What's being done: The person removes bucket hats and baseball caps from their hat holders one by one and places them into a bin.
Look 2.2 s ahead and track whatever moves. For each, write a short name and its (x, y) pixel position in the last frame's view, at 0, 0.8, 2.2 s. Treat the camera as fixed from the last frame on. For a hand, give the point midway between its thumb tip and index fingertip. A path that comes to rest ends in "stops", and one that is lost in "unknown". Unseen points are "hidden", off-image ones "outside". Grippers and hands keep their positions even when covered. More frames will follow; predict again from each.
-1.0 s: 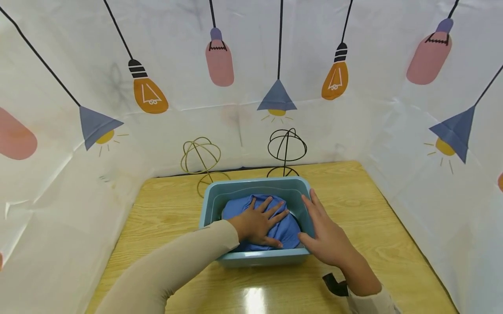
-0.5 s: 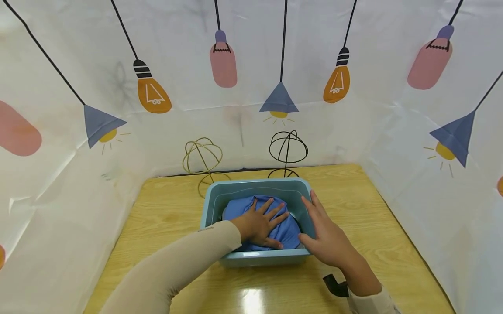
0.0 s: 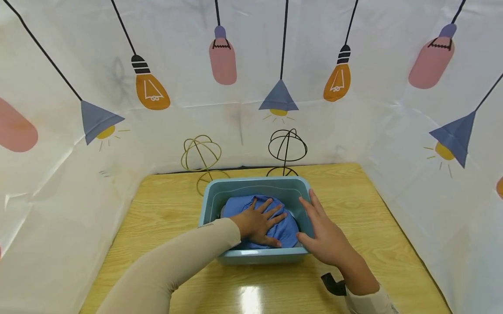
left hand: (287, 232) (287, 230) (249, 238)

